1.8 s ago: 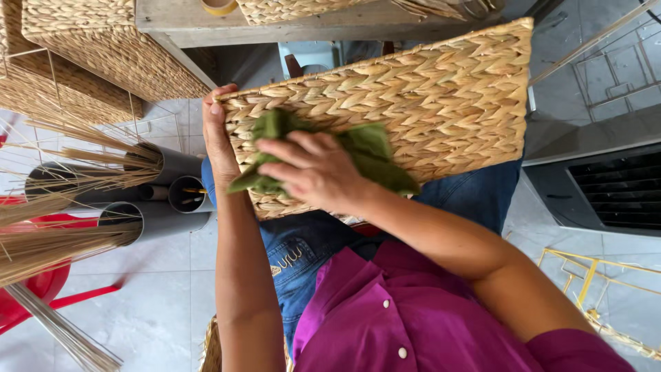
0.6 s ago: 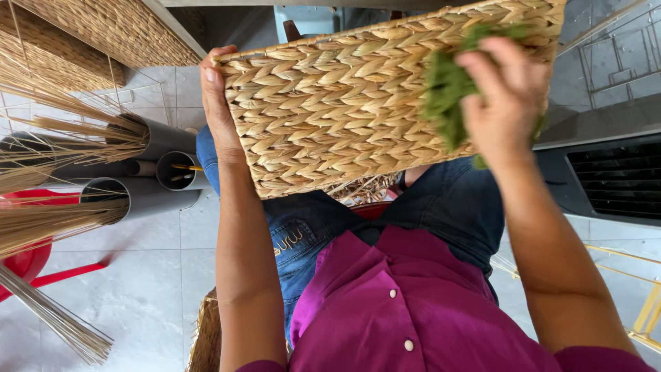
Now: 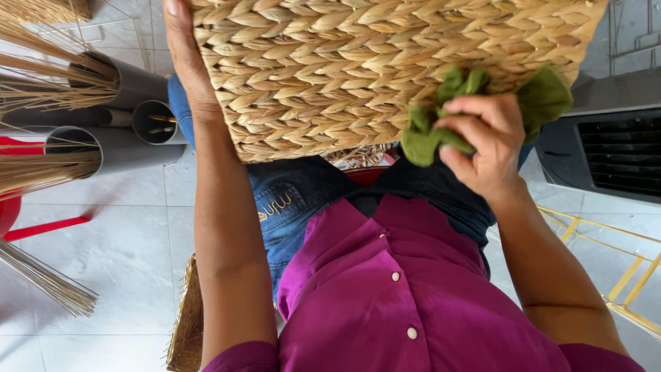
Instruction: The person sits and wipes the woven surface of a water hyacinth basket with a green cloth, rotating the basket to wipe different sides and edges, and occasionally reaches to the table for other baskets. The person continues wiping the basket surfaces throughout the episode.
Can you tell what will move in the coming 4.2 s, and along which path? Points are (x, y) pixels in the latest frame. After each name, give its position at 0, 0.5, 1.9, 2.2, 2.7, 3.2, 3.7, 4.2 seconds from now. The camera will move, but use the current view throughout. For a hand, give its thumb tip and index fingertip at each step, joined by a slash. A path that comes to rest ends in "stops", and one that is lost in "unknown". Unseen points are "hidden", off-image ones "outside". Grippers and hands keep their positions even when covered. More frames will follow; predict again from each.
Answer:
green cloth: (475, 112) (410, 168) (417, 141) (414, 143) (410, 148) (404, 146) (402, 144) (393, 139)
left hand: (169, 14)/outside (166, 8)/outside outside stops
right hand: (436, 141)/(443, 126) (400, 177)/(405, 131) (400, 142)/(404, 79) (402, 142)/(403, 81) (391, 133)/(405, 35) (388, 123)/(398, 35) (383, 125)/(394, 36) (367, 108)/outside

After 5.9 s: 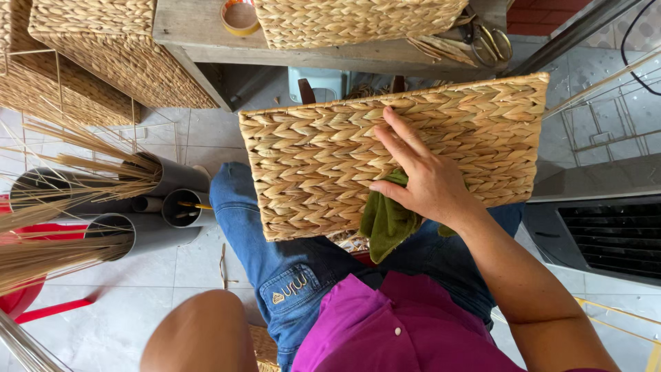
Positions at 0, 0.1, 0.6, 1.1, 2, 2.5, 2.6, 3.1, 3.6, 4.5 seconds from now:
green cloth: (393, 215) (394, 216) (420, 178) (436, 168) stops
right hand: (372, 189)/(378, 128) (373, 190)/(378, 130) (415, 155)/(419, 125) (410, 49)/(410, 7) (408, 34)/outside (405, 32)/outside (405, 32)/outside (415, 21)/outside (413, 14)/outside outside

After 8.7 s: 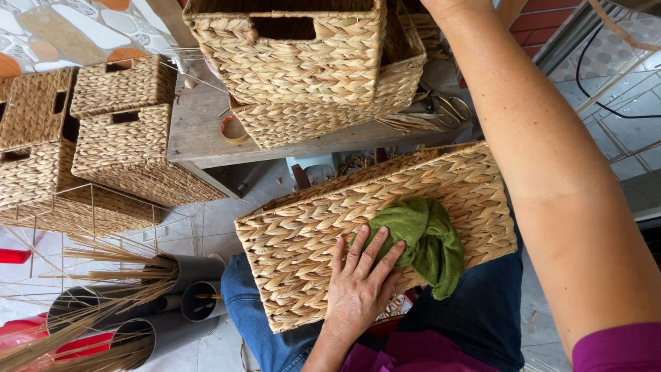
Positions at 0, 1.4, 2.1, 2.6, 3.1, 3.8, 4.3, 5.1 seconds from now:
large woven water hyacinth basket: (380, 238) (380, 237) (382, 234) (384, 234) (388, 222) (378, 224) (382, 225) (392, 221)
green cloth: (421, 240) (421, 240) (414, 239) (415, 224) (338, 257) (403, 225) (373, 228) (324, 256)
left hand: (399, 275)/(402, 242) (402, 272)/(403, 236) (360, 264)/(360, 249) (264, 257)/(225, 234) (255, 266)/(251, 239) (257, 281)/(250, 247) (260, 292)/(249, 248) (255, 293)/(249, 262)

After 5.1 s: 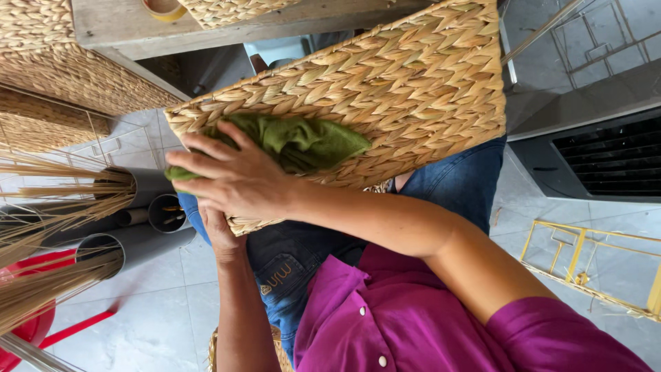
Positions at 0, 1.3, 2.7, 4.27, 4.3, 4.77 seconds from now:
large woven water hyacinth basket: (356, 114) (352, 123) (347, 116) (367, 118) (368, 116) (378, 114)
green cloth: (277, 147) (381, 143) (282, 172) (411, 92) (392, 104) (386, 127)
left hand: (210, 190)/(204, 161) (216, 194)/(203, 152) (214, 186)/(201, 151) (226, 191)/(211, 154) (225, 190)/(211, 153) (223, 72)/(194, 3)
right hand: (208, 194)/(180, 178) (356, 197)/(337, 173) (300, 199)/(282, 190) (395, 141)/(386, 118) (381, 152)/(369, 132) (405, 149)/(399, 125)

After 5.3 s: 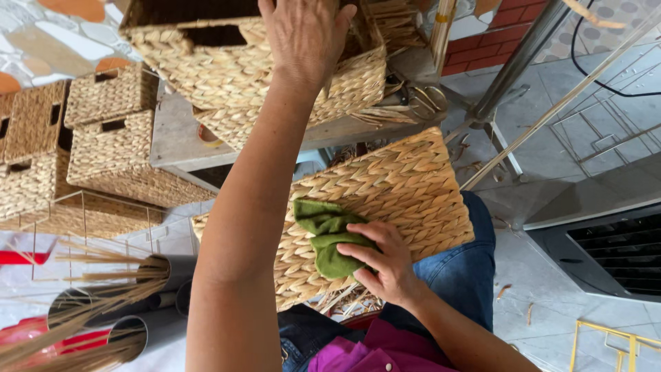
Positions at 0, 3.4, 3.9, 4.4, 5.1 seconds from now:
green cloth: (333, 238) (336, 237) (336, 236) (336, 234) (277, 270)
right hand: (355, 265)/(342, 245) (357, 268)/(343, 248) (359, 267)/(345, 247) (358, 263)/(342, 241) (310, 305)/(283, 290)

